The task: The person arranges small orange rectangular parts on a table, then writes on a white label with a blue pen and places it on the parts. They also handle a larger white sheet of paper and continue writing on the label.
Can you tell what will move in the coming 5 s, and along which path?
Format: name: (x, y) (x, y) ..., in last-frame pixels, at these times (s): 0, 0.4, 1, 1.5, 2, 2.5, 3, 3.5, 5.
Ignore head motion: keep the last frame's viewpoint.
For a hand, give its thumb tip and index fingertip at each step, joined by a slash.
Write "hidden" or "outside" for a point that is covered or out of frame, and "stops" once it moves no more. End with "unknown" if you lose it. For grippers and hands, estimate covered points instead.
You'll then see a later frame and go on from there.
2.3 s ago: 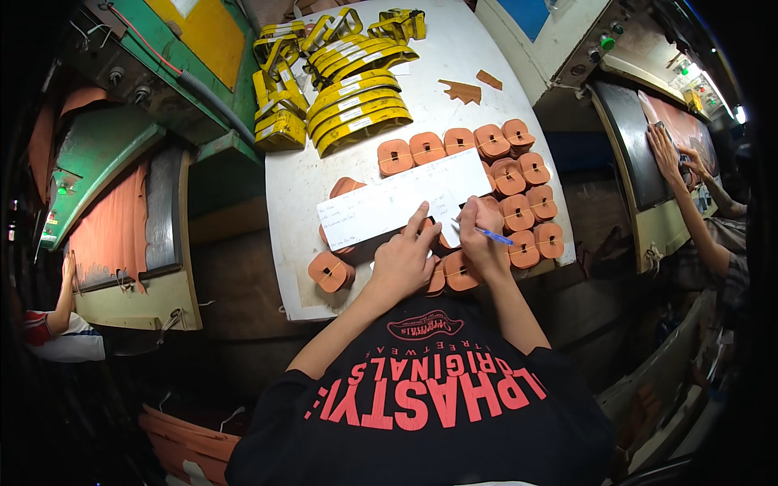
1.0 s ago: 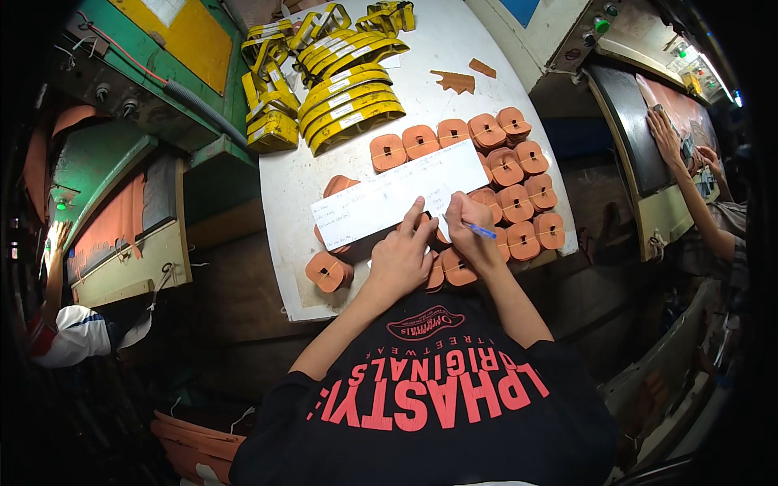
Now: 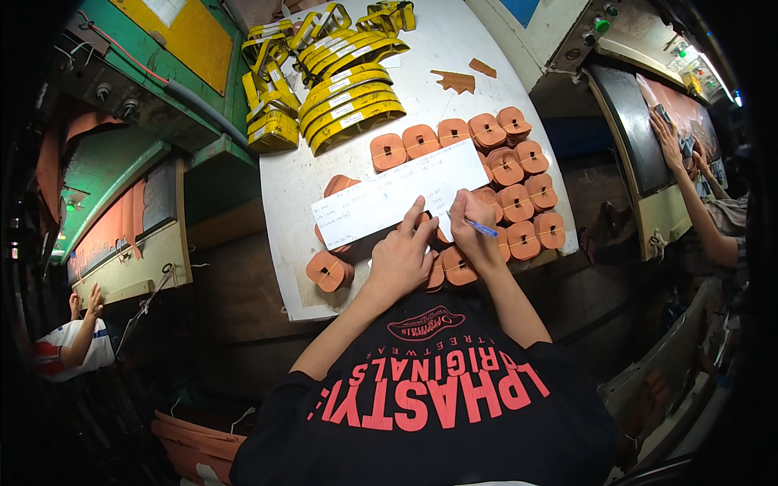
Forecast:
right hand: (456, 193)/(457, 210) (458, 193)/(458, 210) (461, 190)/(460, 208) (464, 189)/(462, 207) (473, 196)/(466, 214) (465, 201)/(465, 222) (462, 201)/(461, 220) stops

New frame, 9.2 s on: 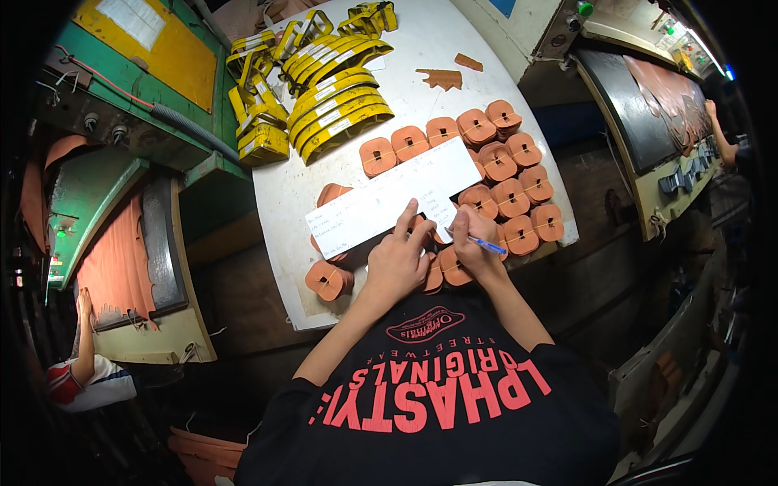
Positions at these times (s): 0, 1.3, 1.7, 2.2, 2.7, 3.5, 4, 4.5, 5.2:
blue ballpoint pen: (479, 241) (477, 240) (494, 237) (495, 249) (483, 248) (480, 248) (497, 251) (460, 251) (473, 270)
small white paper label: (438, 215) (438, 215) (438, 215) (437, 216) (436, 217) (435, 216) (439, 220) (437, 224) (439, 250)
left hand: (428, 257)/(430, 228) (428, 257)/(430, 227) (427, 257)/(430, 227) (426, 255)/(436, 233) (430, 256)/(440, 241) (430, 256)/(440, 241) (418, 247)/(419, 234) (412, 240)/(406, 237) (406, 236)/(401, 232)
right hand: (457, 209)/(458, 229) (457, 208)/(456, 220) (474, 206)/(467, 223) (470, 219)/(465, 237) (458, 219)/(458, 231) (458, 218)/(460, 231) (465, 218)/(467, 227) (442, 243)/(459, 216) (445, 272)/(463, 238)

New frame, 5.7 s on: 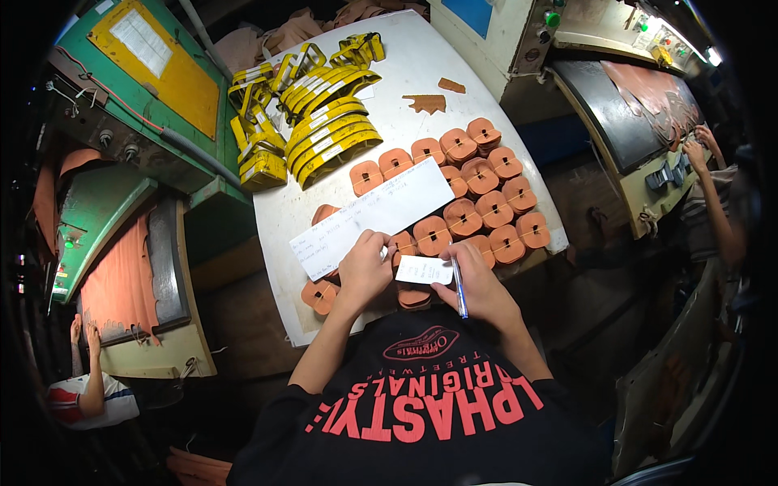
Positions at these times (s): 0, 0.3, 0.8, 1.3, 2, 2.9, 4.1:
blue ballpoint pen: (458, 287) (455, 287) (454, 281) (455, 281) (488, 262) (470, 246) (467, 244)
long white paper sheet: (372, 217) (372, 217) (372, 217) (377, 215) (379, 224) (390, 259) (390, 261)
small silver metal tool: (384, 252) (386, 253) (389, 254) (379, 248) (362, 224) (395, 244) (396, 244)
left hand: (392, 249)/(387, 249) (393, 248)/(388, 248) (395, 249)/(390, 249) (390, 242)/(384, 237) (377, 217)/(366, 205) (406, 239)/(393, 241) (405, 239)/(393, 240)
right hand: (438, 287)/(445, 258) (436, 286)/(442, 257) (437, 277)/(444, 248) (436, 275)/(444, 247) (460, 232)/(461, 231) (446, 215)/(450, 231) (446, 213)/(449, 231)

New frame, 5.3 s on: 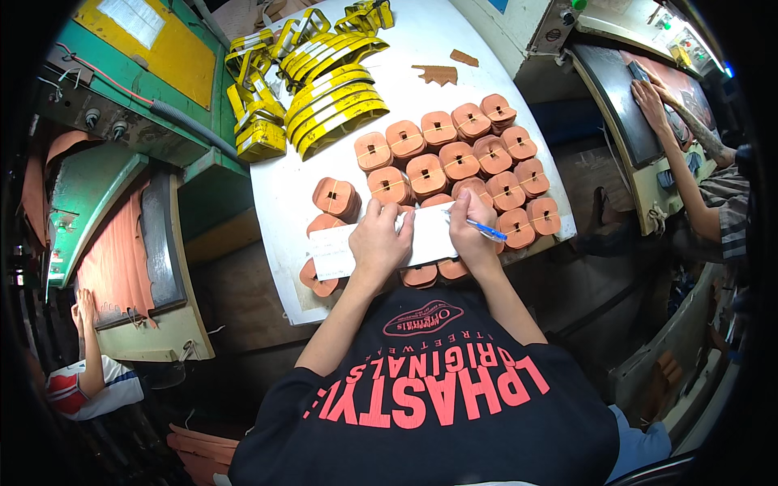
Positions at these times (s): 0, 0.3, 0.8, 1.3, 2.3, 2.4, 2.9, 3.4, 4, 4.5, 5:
blue ballpoint pen: (481, 227) (472, 227) (468, 227) (486, 223) (471, 191) (479, 196) (477, 197) (469, 181) (434, 120) (180, 193) (262, 214)
long white paper sheet: (393, 242) (393, 242) (393, 241) (393, 239) (399, 241) (393, 247) (420, 222) (380, 213) (298, 196) (199, 309) (80, 280)
small silver metal tool: (399, 221) (399, 221) (399, 221) (400, 221) (400, 227) (391, 236) outside (153, 442) (116, 415) (188, 358) hidden
right hand: (457, 191)/(454, 210) (448, 194)/(449, 211) (446, 193)/(447, 211) (461, 190)/(456, 208) (476, 176)/(464, 190) (484, 176)/(475, 196) (482, 212)/(486, 208) (484, 213)/(485, 189) (388, 161)/(405, 132) (190, 213)/(187, 206) (264, 226)/(263, 228)

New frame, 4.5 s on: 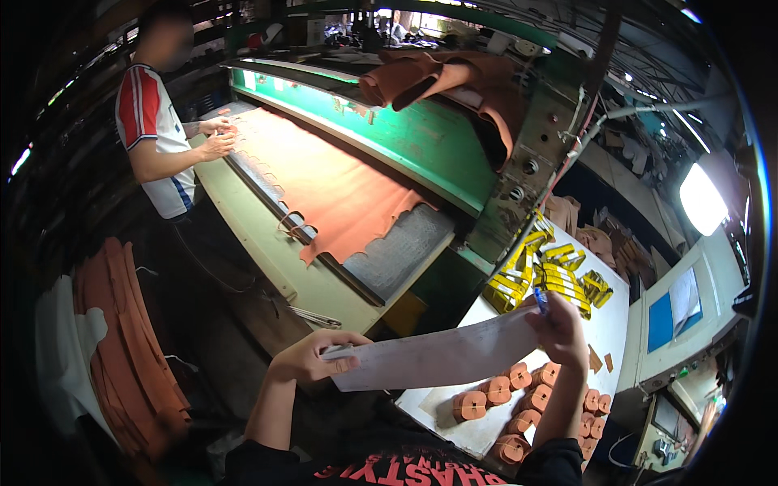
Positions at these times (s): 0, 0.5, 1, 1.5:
blue ballpoint pen: (540, 301) (463, 330) (426, 364) (419, 370)
long white paper sheet: (438, 356) (357, 156) (356, 32) hidden
left hand: (358, 361)/(371, 344) (252, 180)/(253, 165) (318, 54)/(318, 53) (342, 60)/(335, 63)
right hand: (527, 316)/(528, 309) (454, 338)/(449, 336) (419, 371)/(416, 371) (413, 376)/(410, 375)

